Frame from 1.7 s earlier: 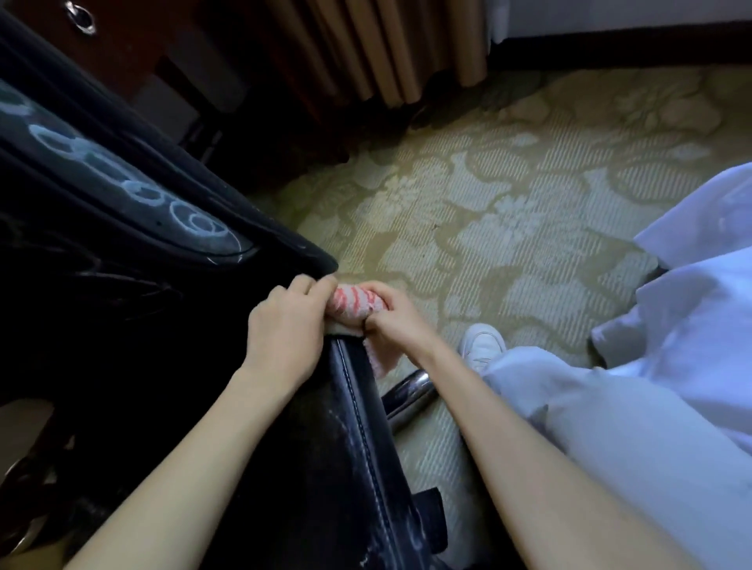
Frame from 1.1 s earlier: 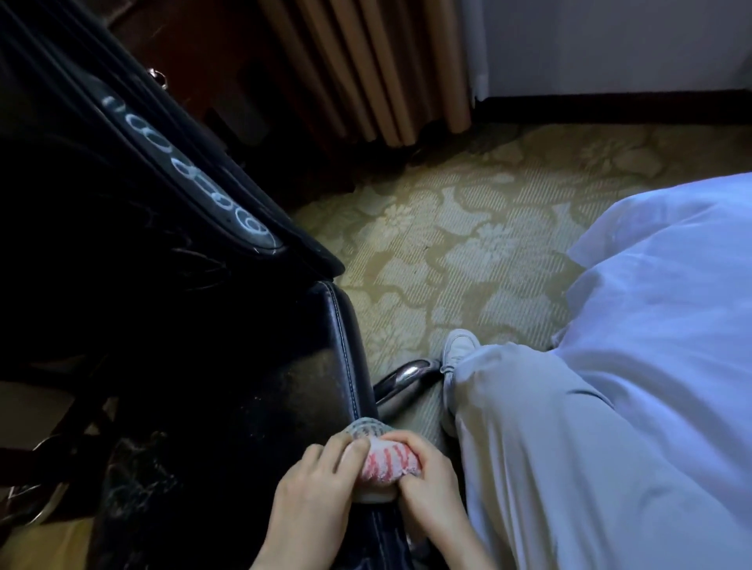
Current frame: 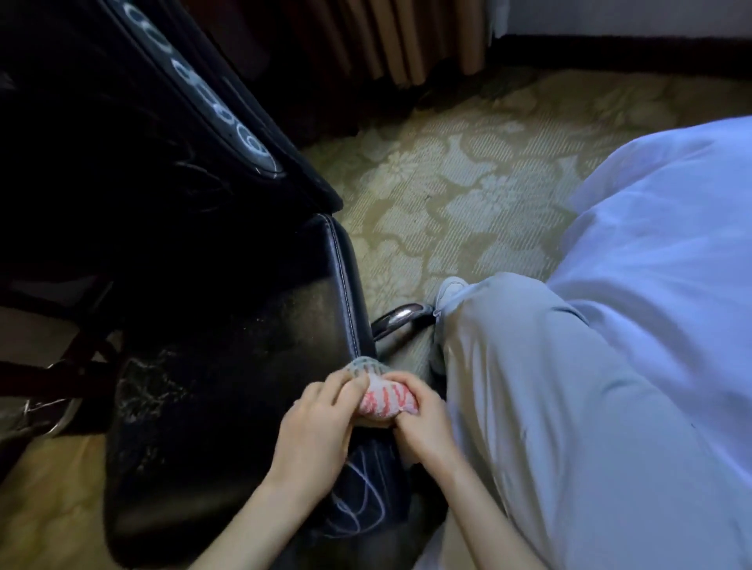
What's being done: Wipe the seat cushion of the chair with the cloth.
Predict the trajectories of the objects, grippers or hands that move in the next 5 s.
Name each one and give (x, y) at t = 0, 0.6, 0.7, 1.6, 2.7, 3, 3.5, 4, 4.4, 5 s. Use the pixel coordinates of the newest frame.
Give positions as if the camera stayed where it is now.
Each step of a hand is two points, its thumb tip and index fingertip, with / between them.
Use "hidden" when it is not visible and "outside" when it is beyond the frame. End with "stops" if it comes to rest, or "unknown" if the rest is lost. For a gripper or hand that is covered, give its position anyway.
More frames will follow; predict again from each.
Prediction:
red-striped white and gray cloth: (381, 396) (369, 343) (360, 301) (385, 481) (360, 338) (359, 458) (343, 462) (308, 247) (295, 220) (340, 433)
black leather swivel chair: (211, 317) (211, 317) (211, 317) (211, 317) (225, 315) (222, 351) (218, 345) (213, 317) (213, 309) (208, 349)
left hand: (349, 426)/(365, 383) (338, 352)/(352, 326) (327, 311)/(342, 283) (352, 512)/(366, 474) (332, 364)/(342, 325) (332, 509)/(338, 455) (318, 512)/(325, 453) (287, 272)/(292, 237) (275, 241)/(280, 211) (316, 485)/(325, 431)
right hand: (393, 413)/(377, 382) (381, 360)/(364, 332) (375, 317)/(357, 290) (411, 513)/(385, 465) (389, 351)/(361, 319) (381, 462)/(358, 430) (374, 469)/(354, 443) (337, 245)/(316, 226) (324, 214)/(302, 201) (374, 429)/(349, 411)

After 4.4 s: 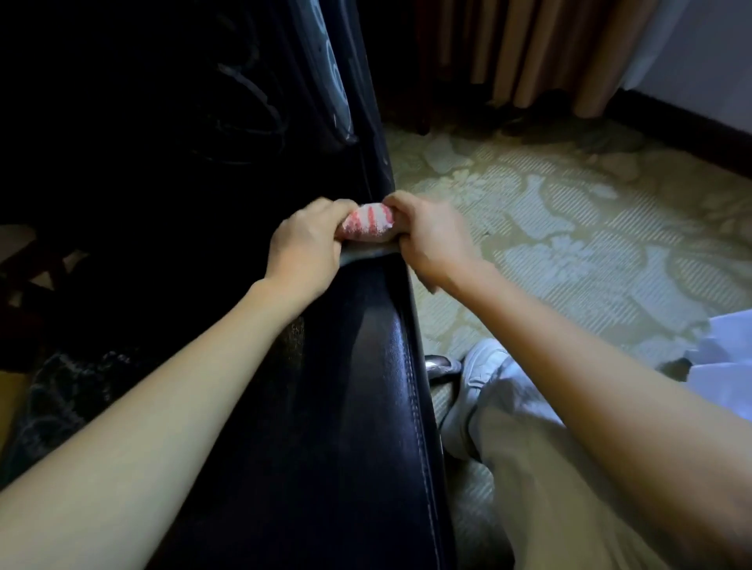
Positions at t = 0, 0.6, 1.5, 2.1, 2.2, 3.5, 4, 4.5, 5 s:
red-striped white and gray cloth: (369, 224) outside (412, 375) (366, 477) (330, 563) (343, 422) outside outside outside
black leather swivel chair: (211, 294) (208, 348) (187, 360) (180, 372) (177, 375) (163, 386) (169, 408) (195, 392) (176, 390)
left hand: (332, 242)/(353, 205) outside (401, 447)/(380, 396) (307, 522)/(334, 479) outside (289, 451)/(310, 409) outside outside outside
right hand: (411, 231)/(386, 202) outside/(386, 567) (464, 388)/(424, 350) (421, 499)/(373, 444) outside/(342, 523) (396, 427)/(358, 391) outside outside outside

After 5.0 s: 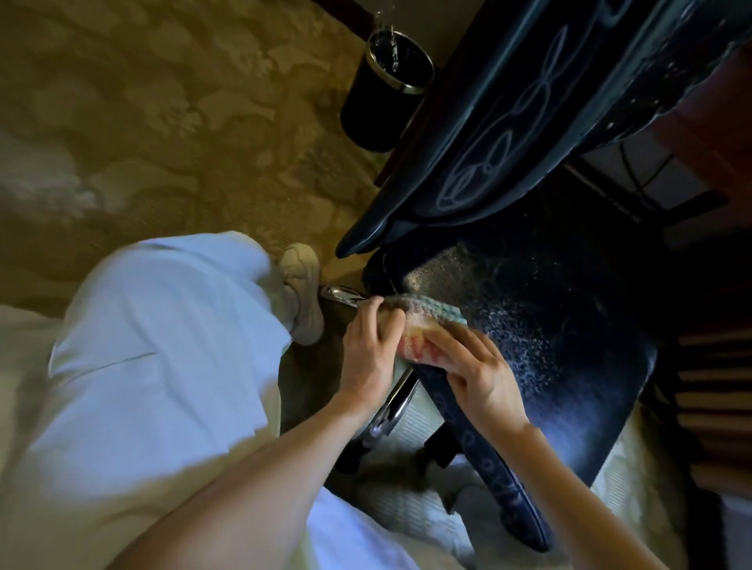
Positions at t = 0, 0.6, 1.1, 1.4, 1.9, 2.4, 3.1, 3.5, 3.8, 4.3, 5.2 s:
red-striped white and gray cloth: (418, 333) (419, 353) (418, 350) (502, 472) (437, 378) (535, 516) (455, 404) (549, 527) (543, 505) (499, 452) (525, 443)
black leather swivel chair: (505, 288) (506, 297) (510, 304) (506, 299) (518, 313) (516, 300) (546, 315) (545, 315) (545, 321) (555, 339) (535, 308)
left hand: (395, 341)/(396, 314) (393, 355)/(397, 330) (396, 363)/(396, 328) (469, 486)/(482, 446) (407, 388)/(415, 357) (501, 487)/(516, 484) (433, 387)/(450, 378) (533, 509)/(539, 512) (542, 485)/(537, 487) (470, 444)/(490, 430) (469, 449)/(511, 429)
right hand: (451, 361)/(434, 330) (449, 380)/(434, 347) (457, 381)/(433, 345) (539, 505)/(522, 470) (466, 406)/(450, 375) (548, 560)/(551, 520) (441, 454)/(475, 421) (554, 556)/(578, 535) (538, 527)/(568, 516) (505, 489)/(525, 468) (536, 469)/(548, 440)

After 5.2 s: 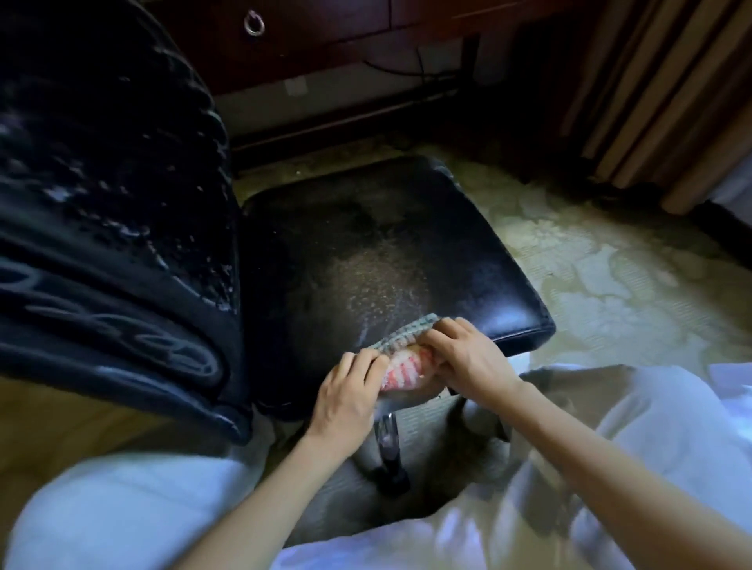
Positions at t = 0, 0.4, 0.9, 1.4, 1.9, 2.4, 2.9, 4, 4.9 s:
red-striped white and gray cloth: (407, 363) (320, 377) (306, 370) (307, 360) (312, 315) (286, 216) (280, 199) (348, 358) (302, 352)
black leather swivel chair: (311, 276) (304, 276) (317, 274) (310, 279) (316, 271) (326, 270) (319, 266) (335, 265) (319, 268)
left hand: (371, 410)/(384, 366) (291, 439)/(294, 389) (278, 422)/(273, 360) (281, 399)/(278, 356) (284, 334)/(288, 322) (272, 221)/(264, 211) (264, 204)/(261, 195) (323, 354)/(338, 346) unknown
right hand: (435, 370)/(422, 343) (348, 404)/(330, 361) (331, 398)/(318, 369) (335, 376)/(317, 345) (336, 339)/(325, 315) (302, 210)/(291, 201) (298, 196)/(288, 185) (364, 381)/(356, 356) (300, 368)/(321, 361)

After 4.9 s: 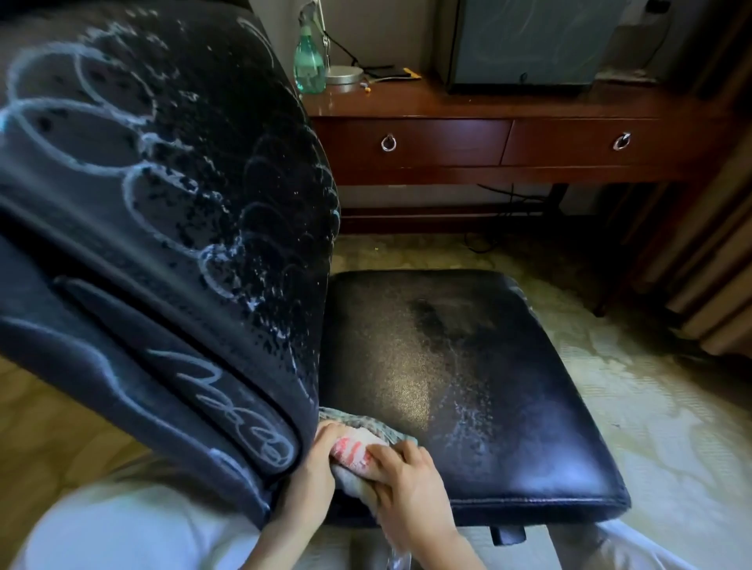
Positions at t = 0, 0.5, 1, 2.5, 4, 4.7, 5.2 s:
red-striped white and gray cloth: (356, 451) (365, 389) (375, 282) (439, 475) (416, 271) (452, 405) (422, 460)
black leather swivel chair: (394, 370) (384, 355) (388, 353) (391, 375) (410, 364) (398, 361) (384, 369)
right hand: (353, 471)/(370, 466) (366, 426)/(376, 406) (394, 291)/(385, 277) (445, 497)/(441, 463) (430, 278)/(423, 261) (471, 422)/(461, 394) (439, 502)/(433, 461)

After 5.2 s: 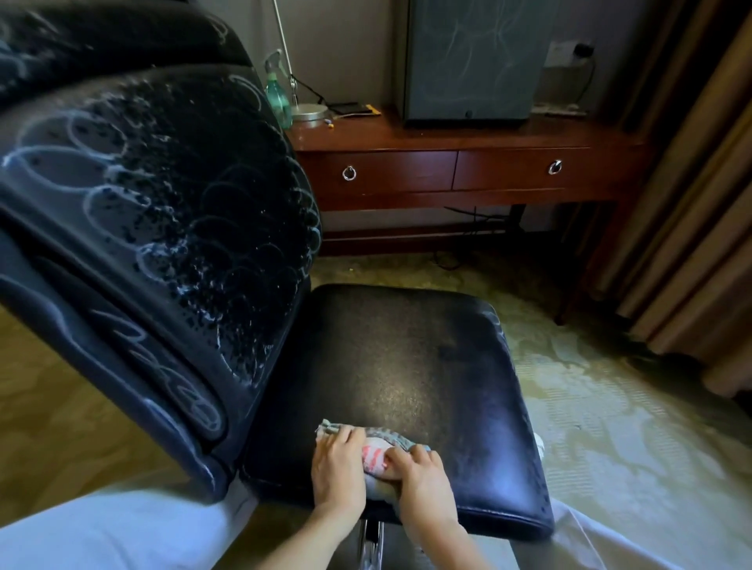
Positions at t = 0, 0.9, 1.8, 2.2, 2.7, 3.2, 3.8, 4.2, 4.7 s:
red-striped white and gray cloth: (376, 457) (432, 393) (449, 314) (444, 403) (407, 491) (398, 480) (520, 399) (556, 389) (471, 432)
black leather swivel chair: (341, 376) (355, 365) (380, 376) (370, 370) (364, 372) (367, 367) (403, 358) (426, 347) (392, 354)
left hand: (364, 445)/(367, 427) (414, 386)/(421, 372) (434, 310)/(437, 304) (429, 408)/(432, 387) (388, 495)/(399, 459) (358, 507)/(384, 469) (508, 380)/(510, 381) (540, 365)/(550, 365) (449, 417)/(457, 413)
right hand: (391, 495)/(386, 458) (440, 419)/(443, 403) (462, 333)/(459, 309) (461, 425)/(457, 399) (425, 507)/(419, 476) (412, 516)/(410, 482) (531, 428)/(533, 401) (569, 417)/(568, 391) (487, 465)/(486, 433)

